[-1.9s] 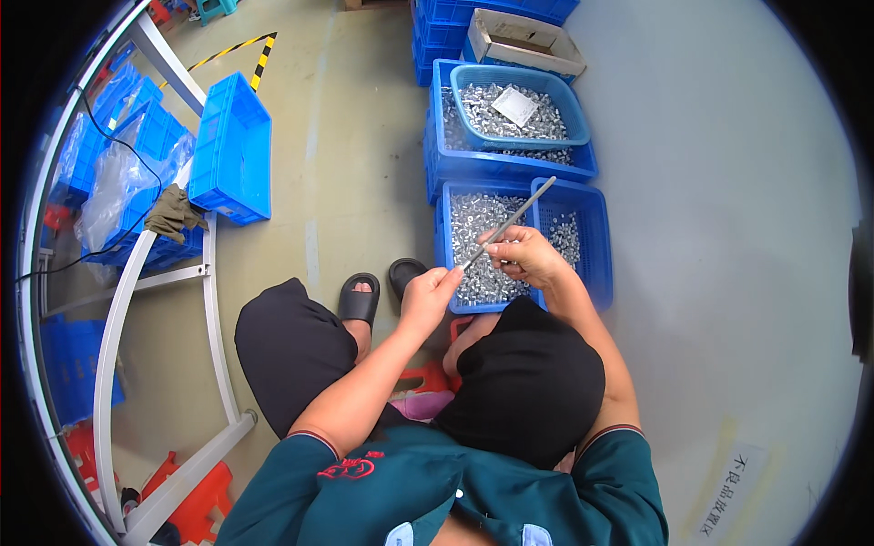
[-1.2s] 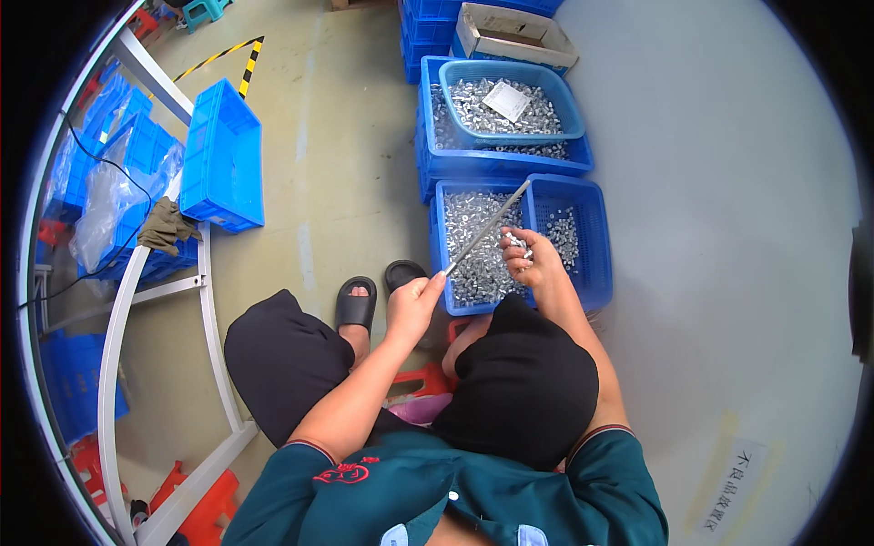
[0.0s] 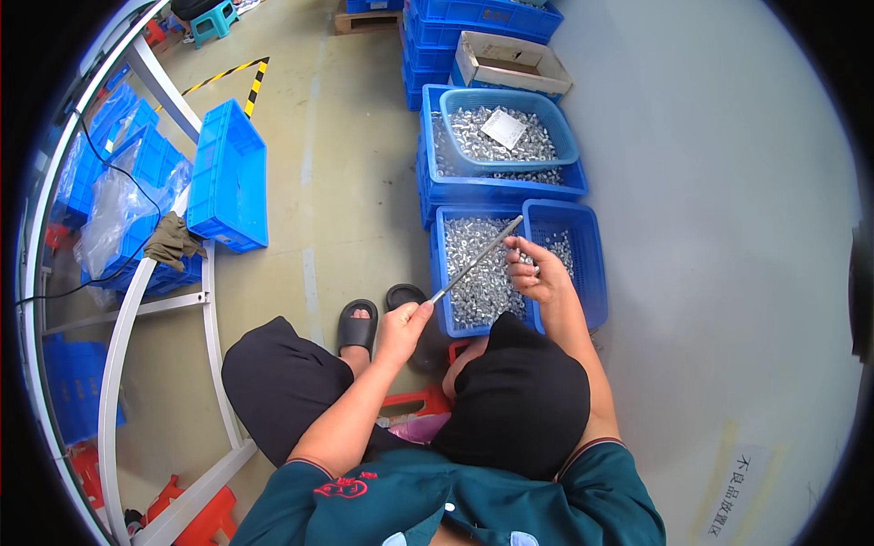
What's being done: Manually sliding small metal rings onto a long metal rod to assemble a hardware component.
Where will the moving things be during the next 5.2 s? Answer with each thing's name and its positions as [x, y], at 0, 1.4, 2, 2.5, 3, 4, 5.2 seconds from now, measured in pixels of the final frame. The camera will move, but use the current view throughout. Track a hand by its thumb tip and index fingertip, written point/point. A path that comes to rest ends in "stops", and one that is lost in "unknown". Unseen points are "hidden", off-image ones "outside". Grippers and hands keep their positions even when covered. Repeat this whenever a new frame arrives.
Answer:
handful of small metal rings: [529, 263] [539, 253] [542, 250] [543, 255] [532, 255] [539, 249] [534, 256]
right hand: [522, 241]/[507, 240] [527, 240]/[523, 238] [543, 223]/[529, 228] [536, 229]/[525, 230] [525, 224]/[517, 227] [541, 223]/[532, 227] [532, 229]/[522, 233]

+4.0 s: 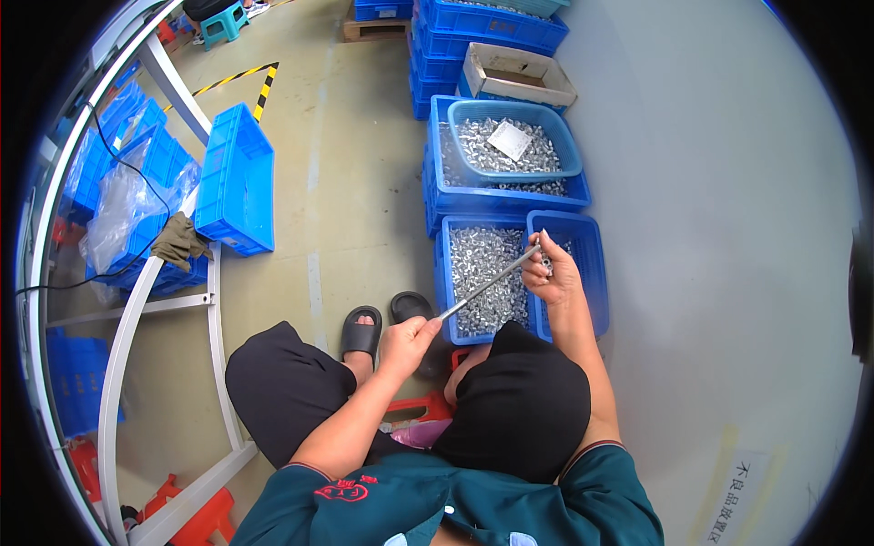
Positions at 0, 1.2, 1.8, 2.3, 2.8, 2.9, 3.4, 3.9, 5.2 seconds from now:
right hand: [546, 234]/[537, 238] [537, 240]/[527, 243] [531, 235]/[518, 241] [532, 242]/[522, 242] [543, 233]/[531, 242] [541, 237]/[530, 243] [536, 236]/[525, 244] [539, 239]/[530, 243] [545, 234]/[528, 233]

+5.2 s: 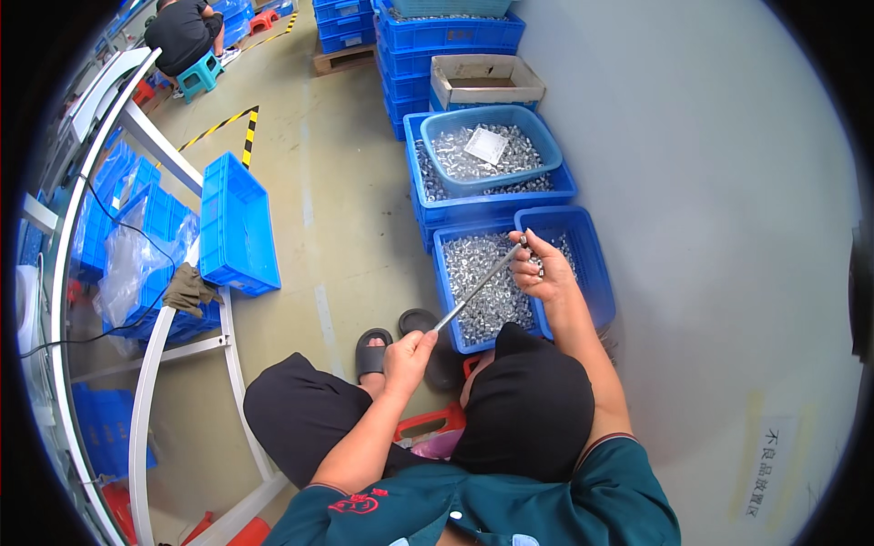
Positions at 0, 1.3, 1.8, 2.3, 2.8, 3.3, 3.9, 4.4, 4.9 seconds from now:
right hand: [530, 232]/[514, 233] [522, 239]/[513, 244] [526, 232]/[508, 232] [501, 243]/[498, 247] [529, 229]/[511, 225] [528, 235]/[516, 228] [529, 240]/[522, 235] [532, 246]/[522, 244] [520, 241]/[510, 238]

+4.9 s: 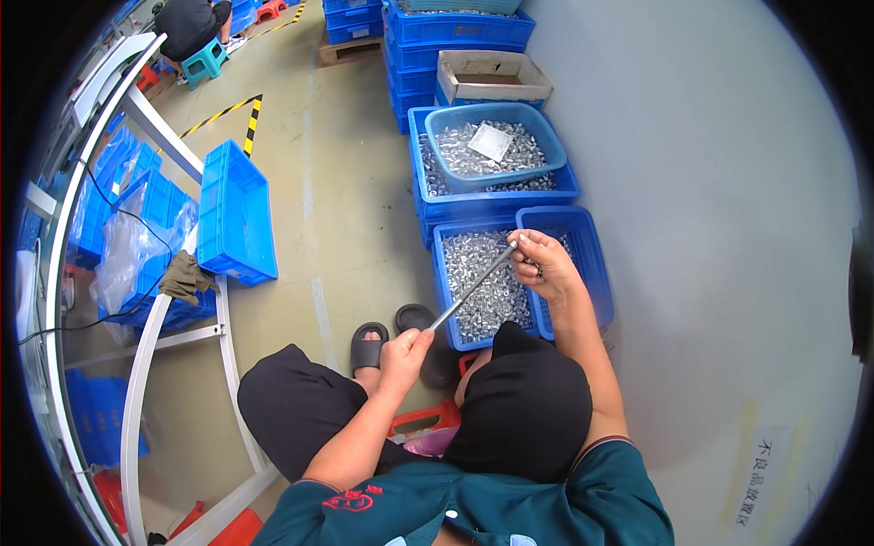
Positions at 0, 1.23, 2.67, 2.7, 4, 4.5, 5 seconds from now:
long metal rod: [471, 288] [484, 250] [501, 275] [501, 276] [492, 284] [492, 287] [493, 280]
handful of small metal rings: [533, 266] [522, 279] [565, 229] [564, 230] [540, 241] [543, 243] [530, 250]
left hand: [429, 331]/[415, 351] [443, 305]/[436, 332] [447, 318]/[429, 342] [448, 320]/[432, 345] [453, 332]/[448, 350] stops
right hand: [522, 240]/[511, 237] [512, 254]/[505, 261] [584, 200]/[578, 204] [583, 202]/[577, 206] [554, 213]/[550, 219] [560, 216]/[554, 221] [539, 224]/[533, 226]

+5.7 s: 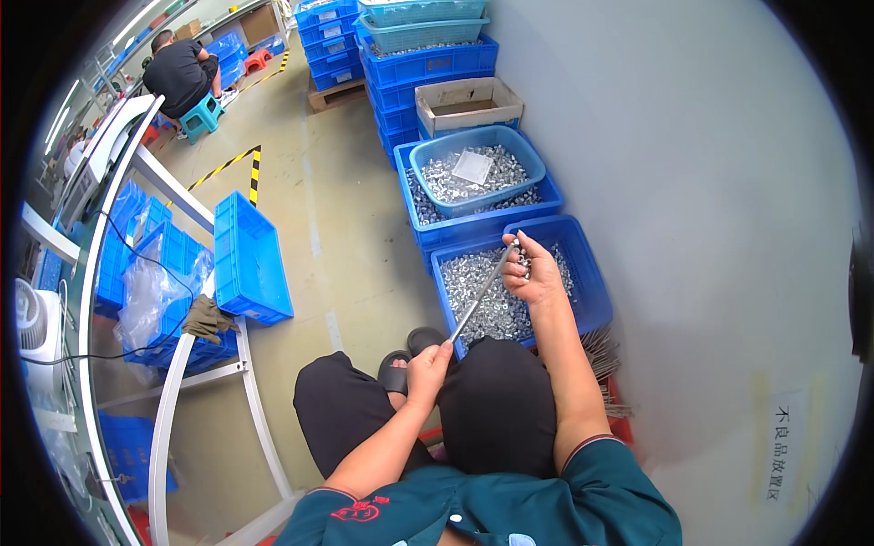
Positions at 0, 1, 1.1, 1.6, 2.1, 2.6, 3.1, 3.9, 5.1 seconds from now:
long metal rod: [482, 292] [477, 280] [469, 272] [467, 300] [466, 298] [473, 297] [480, 285] [487, 299] [472, 292]
handful of small metal rings: [524, 261] [532, 254] [532, 264] [526, 259] [518, 263] [522, 265] [514, 283] [539, 266] [529, 264]
left hand: [448, 342]/[441, 365] [444, 331]/[442, 356] [439, 327]/[436, 353] [425, 343]/[417, 367] [418, 346]/[410, 367] [433, 345]/[426, 365] [449, 327]/[443, 348] [444, 343]/[436, 365] [433, 340]/[423, 364]
right hand: [523, 232]/[510, 239] [528, 232]/[511, 230] [526, 242]/[514, 239] [527, 237]/[516, 247] [515, 238]/[502, 242] [520, 235]/[507, 237] [497, 265]/[489, 265] [548, 232]/[533, 244] [529, 237]/[520, 246]

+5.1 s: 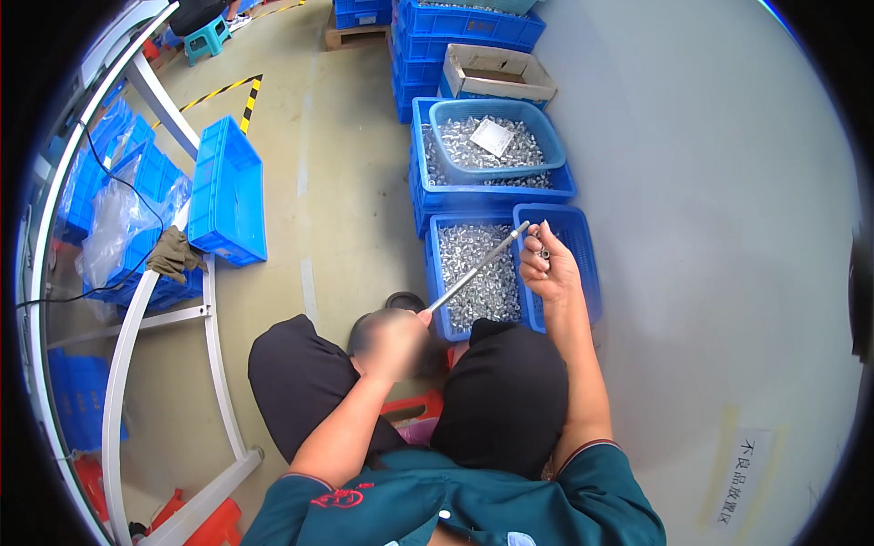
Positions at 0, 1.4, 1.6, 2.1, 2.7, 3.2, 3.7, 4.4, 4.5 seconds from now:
right hand: [548, 223]/[537, 230] [542, 226]/[532, 229] [547, 221]/[535, 224] [553, 223]/[534, 226] [551, 231]/[538, 227] [543, 232]/[531, 226] [535, 239]/[532, 239] [529, 239]/[519, 238] [536, 234]/[527, 237]

